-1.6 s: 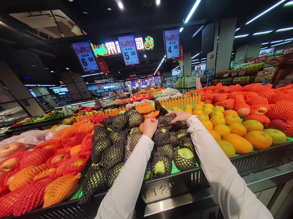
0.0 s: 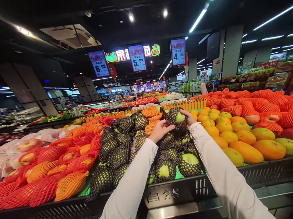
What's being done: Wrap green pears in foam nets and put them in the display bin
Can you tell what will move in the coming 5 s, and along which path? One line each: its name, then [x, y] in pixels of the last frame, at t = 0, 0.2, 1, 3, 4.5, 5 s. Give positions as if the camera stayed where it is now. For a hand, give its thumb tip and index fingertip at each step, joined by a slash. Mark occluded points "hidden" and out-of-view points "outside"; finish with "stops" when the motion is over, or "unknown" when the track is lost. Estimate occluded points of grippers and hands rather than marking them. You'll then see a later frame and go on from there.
green pear in black foam net: [175, 117] [173, 117] [161, 117] [172, 112] hidden hidden
orange foam net: [152, 127] [152, 127] [152, 127] [152, 127] [142, 125] [139, 124]
left hand: [175, 124]/[171, 123] [170, 122]/[164, 119] [161, 116]/[154, 117] [154, 117]/[155, 117] [165, 124]/[163, 125] [165, 124]/[162, 124]

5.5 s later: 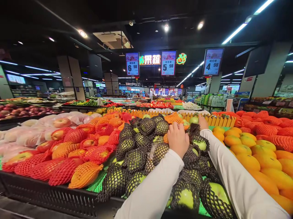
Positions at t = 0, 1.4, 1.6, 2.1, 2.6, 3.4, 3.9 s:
green pear: hidden [184, 135] [185, 137] [186, 139] [188, 139] [189, 142] [189, 138]
orange foam net: [169, 135] [169, 122] [171, 121] [178, 122] [190, 132] [189, 138] [187, 133]
left hand: [186, 135]/[182, 129] [165, 124]/[164, 122] [169, 123]/[169, 123] [174, 123]/[175, 127] [183, 130]/[181, 123] [187, 133]/[189, 131] [178, 126]/[175, 127]

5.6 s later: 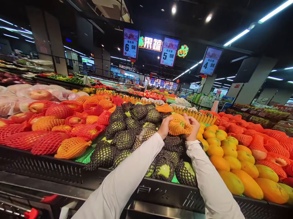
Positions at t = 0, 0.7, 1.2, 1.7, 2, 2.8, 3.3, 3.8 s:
green pear: [179, 126] [175, 119] [177, 121] [176, 123] [180, 127] [176, 129] [191, 118] [200, 126]
orange foam net: [178, 125] [175, 117] [176, 120] [176, 122] [179, 126] [175, 128] [192, 117] [200, 125]
right hand: [184, 114]/[184, 120] [181, 118]/[178, 115] [177, 123]/[177, 114] [175, 125]/[177, 117] [176, 126]/[176, 118] [180, 129]/[175, 119] [189, 116]/[200, 115] [195, 122]/[205, 128]

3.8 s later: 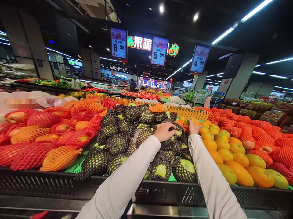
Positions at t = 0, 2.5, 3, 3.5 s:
green pear: [193, 123] [162, 122] [166, 125] [194, 119]
orange foam net: [193, 122] [161, 121] [159, 122] hidden
left hand: [177, 131]/[176, 130] [153, 117]/[153, 114] [153, 114]/[156, 115] unknown
right hand: [189, 119]/[199, 124] [163, 124]/[164, 114] [164, 132]/[163, 119] [187, 118]/[198, 119]

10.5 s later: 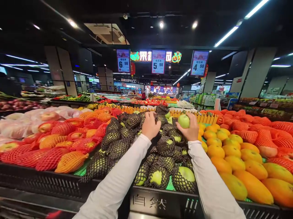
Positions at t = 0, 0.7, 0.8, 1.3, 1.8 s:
green pear: [184, 121] [173, 126] [171, 127] [168, 126] [169, 126]
bunch of black foam nets: [160, 114] [145, 118] stops
left hand: [156, 121]/[156, 115] [168, 125]/[164, 122] [170, 127]/[165, 121] [170, 133]/[164, 120] [166, 131]/[168, 119]
right hand: [177, 122]/[185, 113] [172, 122]/[173, 124] [172, 121]/[174, 122] [173, 122]/[180, 120] [173, 121]/[173, 122]

